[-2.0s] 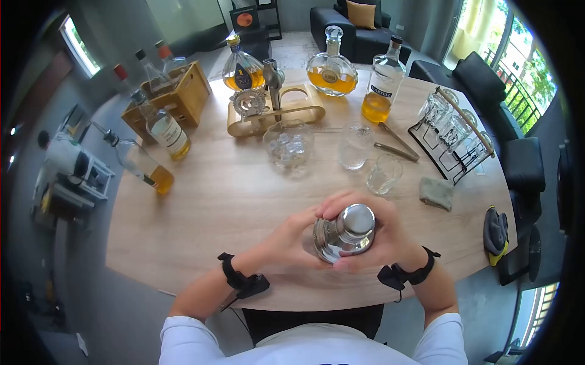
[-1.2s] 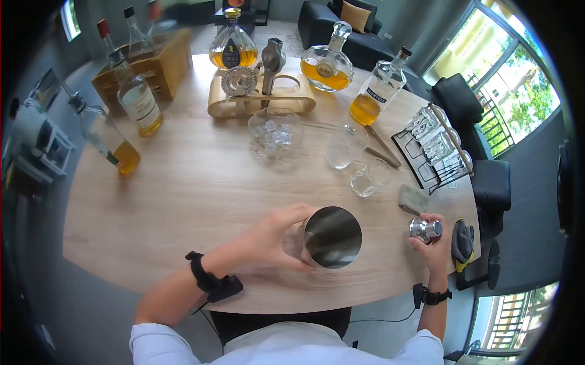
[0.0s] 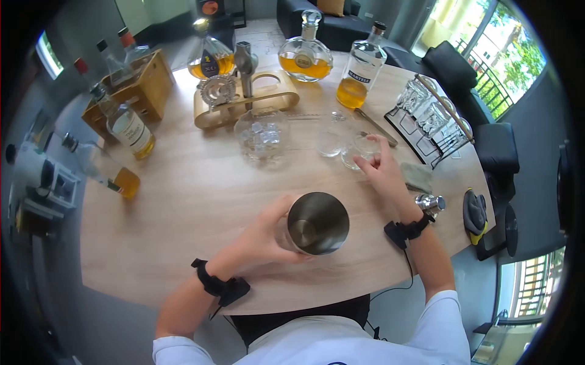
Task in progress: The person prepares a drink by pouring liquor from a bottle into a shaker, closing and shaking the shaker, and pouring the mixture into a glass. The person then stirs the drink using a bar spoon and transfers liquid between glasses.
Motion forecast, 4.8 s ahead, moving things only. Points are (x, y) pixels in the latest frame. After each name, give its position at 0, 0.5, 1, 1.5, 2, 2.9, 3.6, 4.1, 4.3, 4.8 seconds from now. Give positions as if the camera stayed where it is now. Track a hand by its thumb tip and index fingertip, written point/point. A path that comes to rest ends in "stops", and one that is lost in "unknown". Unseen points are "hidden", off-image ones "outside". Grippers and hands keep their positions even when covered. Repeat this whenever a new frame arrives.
steel shaker cup: (314, 224) (300, 220) (296, 213) (298, 213) (302, 217) (302, 217) (303, 219) (306, 214) stops
metal ice tongs: (378, 129) (378, 129) (375, 125) (301, 122) (281, 138) (314, 128) (327, 177) (272, 128) (259, 121) (264, 130)
clear ice cube: hidden hidden hidden hidden hidden (287, 129) (294, 225) hidden hidden hidden
left hand: (310, 260)/(315, 205) (296, 253)/(302, 200) (295, 252)/(299, 192) (293, 252)/(299, 188) (297, 251)/(303, 194) stops
right hand: (356, 160)/(369, 140) (380, 138)/(379, 114) (375, 139)/(383, 128) (313, 130)/(321, 113) (286, 146)/(297, 136) (325, 142)/(340, 129) (341, 195)/(346, 173) (283, 138)/(294, 128) (272, 131)/(283, 118) (273, 138)/(283, 126)

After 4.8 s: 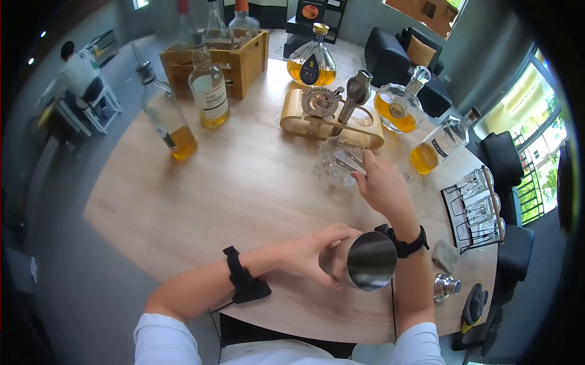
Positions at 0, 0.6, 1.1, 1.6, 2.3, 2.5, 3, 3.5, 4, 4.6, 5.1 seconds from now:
steel shaker cup: (362, 261) (360, 259) (355, 253) (350, 249) (352, 248) (354, 249) (353, 250) (350, 249) (352, 253) (358, 257) (339, 259)
domed steel shaker lid: (445, 287) (445, 287) (445, 287) (445, 287) (445, 287) (445, 287) (445, 287) (445, 287) (445, 287) (439, 272) (377, 265)
metal ice tongs: (352, 163) (382, 168) (395, 179) (398, 243) (367, 162) (352, 158) (348, 161) (359, 166) stops
clear ice cube: hidden (358, 154) (366, 167) (360, 244) hidden hidden hidden hidden hidden hidden hidden
left hand: (335, 288)/(367, 236) (334, 286)/(363, 238) (329, 281)/(356, 236) (325, 278)/(354, 228) (328, 276)/(355, 230) (327, 276)/(356, 229) (328, 278)/(357, 230) (329, 282)/(355, 231) (334, 285)/(358, 240) stops
right hand: (354, 174)/(367, 167) (388, 178)/(402, 176) (402, 191)/(415, 186) (407, 260)/(420, 242) (373, 175)/(385, 164) (359, 170)/(369, 156) (354, 175)/(358, 150) (413, 230)/(430, 195) (431, 299)/(466, 270) (426, 289)/(454, 245) (360, 293)/(383, 242)

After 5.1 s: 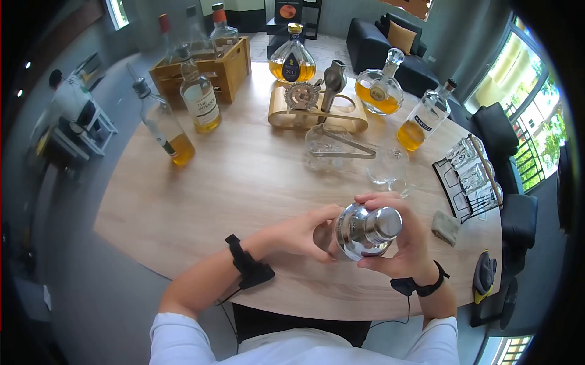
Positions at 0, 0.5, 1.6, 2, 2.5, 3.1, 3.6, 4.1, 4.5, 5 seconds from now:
steel shaker cup: (336, 235) (334, 238) (375, 239) (380, 229) (354, 240) (346, 248) (347, 246) stops
domed steel shaker lid: (367, 230) (369, 230) (404, 230) (398, 218) (367, 233) (361, 244) (366, 244) stops
left hand: (332, 263)/(353, 218) (332, 265)/(354, 219) (334, 255)/(348, 223) (339, 253)/(351, 217) (333, 253)/(347, 216) stops
right hand: (356, 260)/(368, 206) (355, 268)/(370, 205) (377, 270)/(382, 222) (380, 254)/(397, 209) (373, 252)/(369, 227) (373, 248)/(365, 231) stops

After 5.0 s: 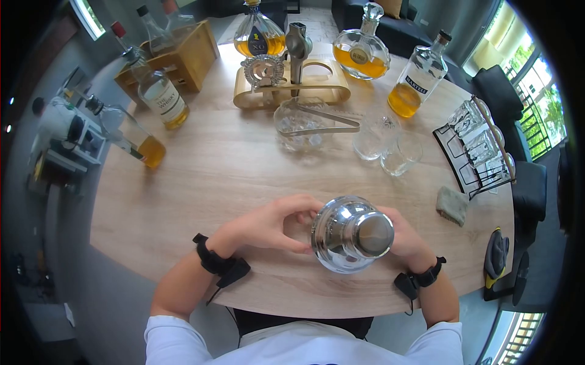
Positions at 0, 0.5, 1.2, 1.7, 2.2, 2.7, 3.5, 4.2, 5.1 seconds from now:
steel shaker cup: (335, 235) (336, 235) (334, 239) (337, 252) (335, 249) (319, 213) stops
domed steel shaker lid: (355, 234) (354, 231) (358, 235) (445, 198) (437, 216) (434, 210) stops
liquor bottle with metal pour spout: (130, 135) (130, 135) (130, 135) (130, 135) (130, 135) (130, 135) (130, 135) (143, 129) (171, 100)
left hand: (309, 249)/(329, 212) (313, 263)/(336, 204) (337, 270)/(361, 221) (323, 289)/(358, 239) (322, 285)/(352, 233) (315, 253)/(330, 188) (196, 155)/(182, 123) (164, 132)/(137, 122) (177, 110)/(177, 60)
right hand: (362, 238)/(353, 220) (368, 252)/(359, 214) (330, 279)/(339, 207) (414, 253)/(433, 156) (419, 232)/(437, 203) (417, 227)/(438, 196) (375, 224)/(373, 204) (378, 228)/(373, 218) (371, 241)/(367, 222)

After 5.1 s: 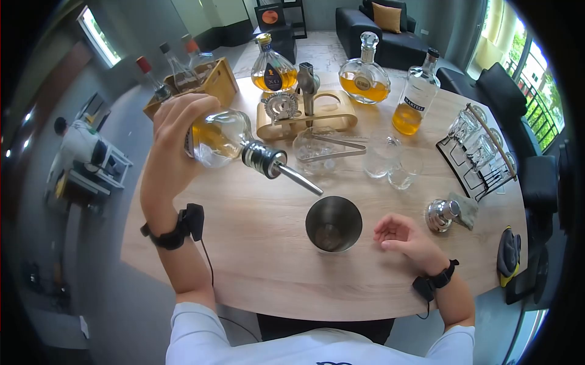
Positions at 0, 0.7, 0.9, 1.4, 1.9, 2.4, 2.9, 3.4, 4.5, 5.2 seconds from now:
liquor bottle with metal pour spout: (213, 137) (222, 141) (224, 141) (226, 140) (230, 140) (228, 142) stops
left hand: (216, 144)/(216, 106) (220, 146)/(239, 119) (219, 145)/(242, 119) (216, 146)/(244, 117) (218, 144)/(246, 116) (220, 146)/(247, 120) (218, 145)/(247, 119) (215, 146)/(246, 117) (213, 149)/(243, 124) (207, 147)/(238, 121)

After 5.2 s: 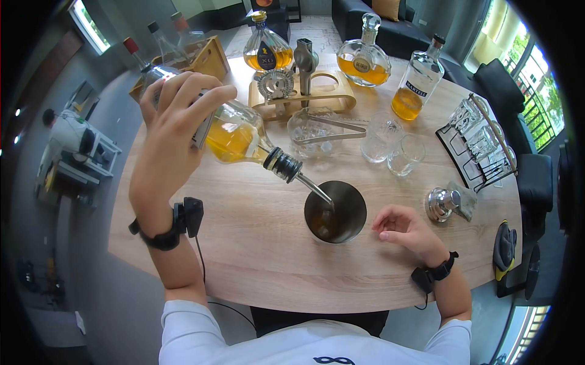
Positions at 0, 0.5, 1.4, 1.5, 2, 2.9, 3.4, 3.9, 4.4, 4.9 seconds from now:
liquor bottle with metal pour spout: (213, 121) (216, 126) (220, 134) (222, 136) (223, 139) (222, 130) (224, 134) (229, 142) (202, 127) (166, 139)

